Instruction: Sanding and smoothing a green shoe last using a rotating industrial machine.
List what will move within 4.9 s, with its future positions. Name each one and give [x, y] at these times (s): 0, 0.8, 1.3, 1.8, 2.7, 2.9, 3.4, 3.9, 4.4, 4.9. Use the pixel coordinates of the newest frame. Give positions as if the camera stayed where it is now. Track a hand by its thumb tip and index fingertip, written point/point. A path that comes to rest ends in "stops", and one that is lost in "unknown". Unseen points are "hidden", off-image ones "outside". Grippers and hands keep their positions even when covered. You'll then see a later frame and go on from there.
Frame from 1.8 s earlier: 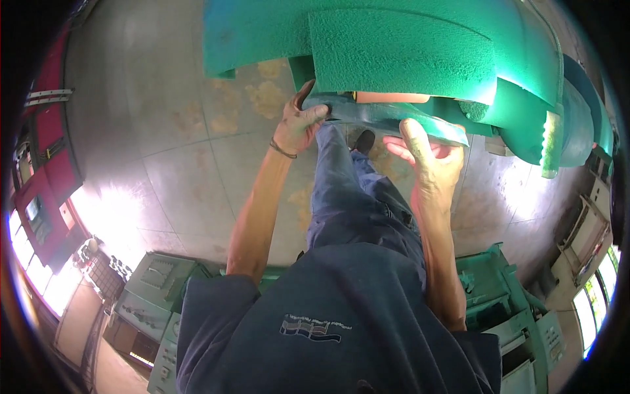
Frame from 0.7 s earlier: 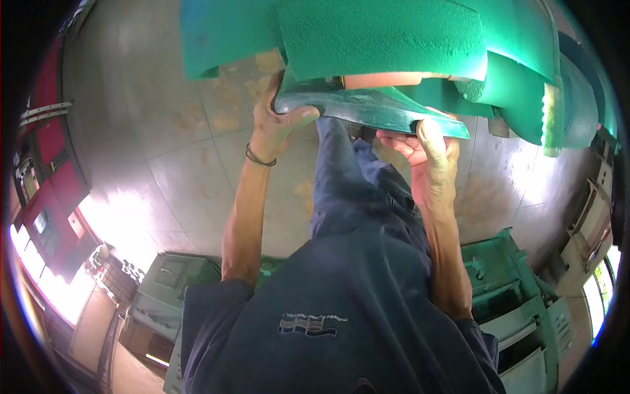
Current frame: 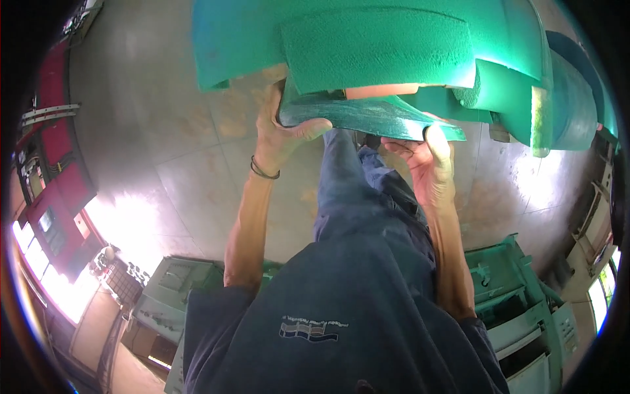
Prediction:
green plastic shoe last: [362, 115] [376, 125] [374, 121] [375, 116] [374, 135] [376, 153] [371, 138] [385, 131] [398, 129] [408, 135]
left hand: [330, 127]/[300, 83] [330, 139]/[316, 93] [309, 116]/[309, 91] [312, 103]/[316, 86] [330, 106]/[336, 85] [338, 112]/[348, 93] [341, 99]/[358, 88] [367, 112]/[376, 97] [373, 107]/[381, 89] [386, 112]/[393, 89]
right hand: [426, 131]/[419, 114] [403, 150]/[438, 124] [379, 138]/[425, 112] [360, 134]/[417, 109] [347, 164]/[425, 128] [347, 186]/[422, 145] [345, 175]/[405, 126] [362, 167]/[403, 113] [382, 171]/[408, 109] [396, 180]/[410, 120]

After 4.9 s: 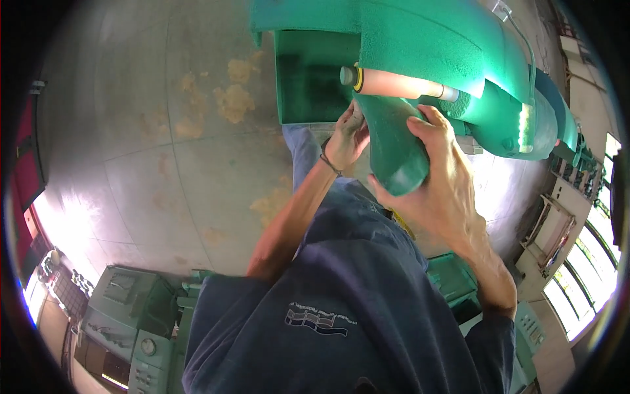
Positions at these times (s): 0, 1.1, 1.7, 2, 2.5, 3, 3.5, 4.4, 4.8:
green plastic shoe last: [394, 141] [382, 148] [345, 157] [328, 145] [325, 145] [348, 187] [360, 158] [365, 180] [355, 176]
left hand: [369, 118]/[376, 99] [319, 101]/[326, 101] [351, 210]/[334, 161] [339, 185]/[320, 147] [337, 189]/[318, 148] [358, 224]/[340, 177] [397, 169]/[362, 144] [404, 224]/[356, 166] [376, 211]/[355, 170]
right hand: [385, 181]/[416, 122] [395, 185]/[443, 153] [383, 151]/[362, 149] [369, 180]/[358, 165] [364, 181]/[355, 163] [383, 127]/[354, 122] [365, 102]/[344, 96] [397, 117]/[375, 105] [386, 113]/[362, 100]

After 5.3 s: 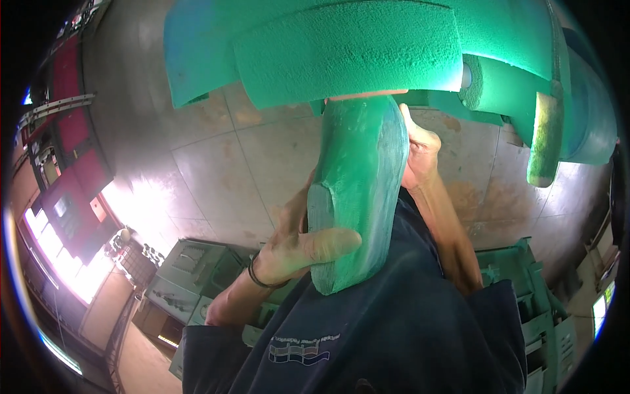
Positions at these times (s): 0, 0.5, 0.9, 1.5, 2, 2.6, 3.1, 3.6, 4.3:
green plastic shoe last: [358, 184] [360, 194] [353, 173] [349, 200] [344, 201] [322, 173] [325, 196] [317, 178] [311, 180]
left hand: [352, 240]/[349, 173] [361, 271]/[346, 176] [355, 224]/[341, 151] [327, 284]/[327, 179] [302, 270]/[320, 193] [301, 167]/[325, 166] [293, 220]/[313, 191] [294, 201]/[307, 165] [267, 215]/[284, 176]
right hand: [414, 110]/[379, 102] [416, 130]/[384, 119] [408, 99]/[377, 92] [411, 133]/[375, 123] [411, 139]/[371, 128] [382, 99]/[353, 91] [389, 132]/[360, 109] [388, 123]/[352, 105] [385, 148]/[358, 108]

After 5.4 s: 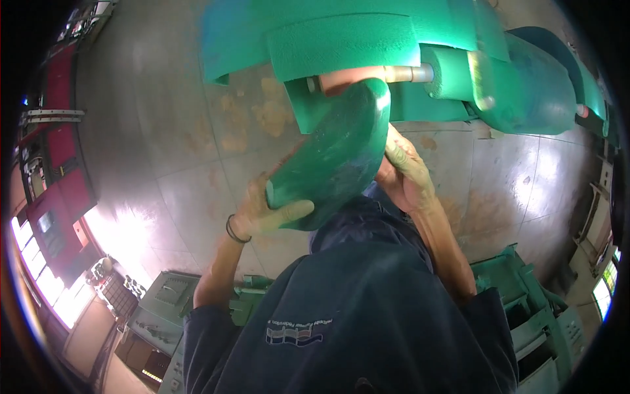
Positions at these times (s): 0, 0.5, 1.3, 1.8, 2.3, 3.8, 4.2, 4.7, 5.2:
green plastic shoe last: [335, 160] [374, 172] [356, 192] [374, 161] [375, 165] [365, 143] [370, 177] [379, 186] [396, 201]
left hand: [311, 216]/[304, 158] [386, 246]/[349, 179] [371, 241]/[336, 188] [345, 175]/[342, 145] [356, 107]/[356, 97] [365, 169]/[358, 147] [308, 137]/[319, 115] [352, 118]/[354, 108] [328, 124]/[360, 112]
right hand: [393, 139]/[361, 121] [420, 160]/[396, 152] [386, 147]/[370, 150] [374, 186]/[384, 148] [374, 206]/[397, 148] [392, 124]/[365, 128] [409, 234]/[418, 194] [407, 186]/[370, 177] [423, 175]/[364, 203]

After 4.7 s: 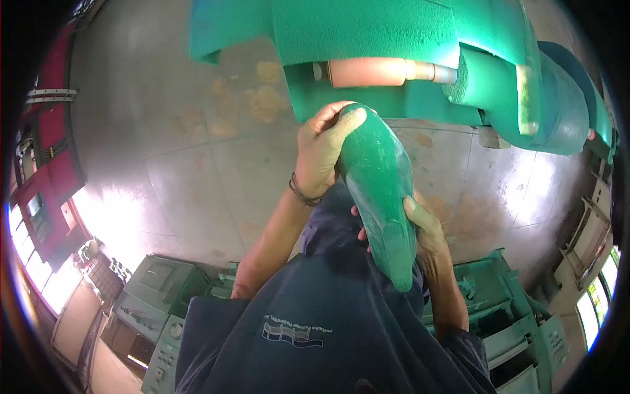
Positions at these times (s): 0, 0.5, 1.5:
green plastic shoe last: [381, 189] [400, 209] [404, 209]
left hand: [359, 115]/[361, 104] [333, 118]/[368, 109] [334, 116]/[368, 107]
right hand: [412, 195]/[371, 178] [431, 185]/[366, 208] [437, 186]/[372, 210]

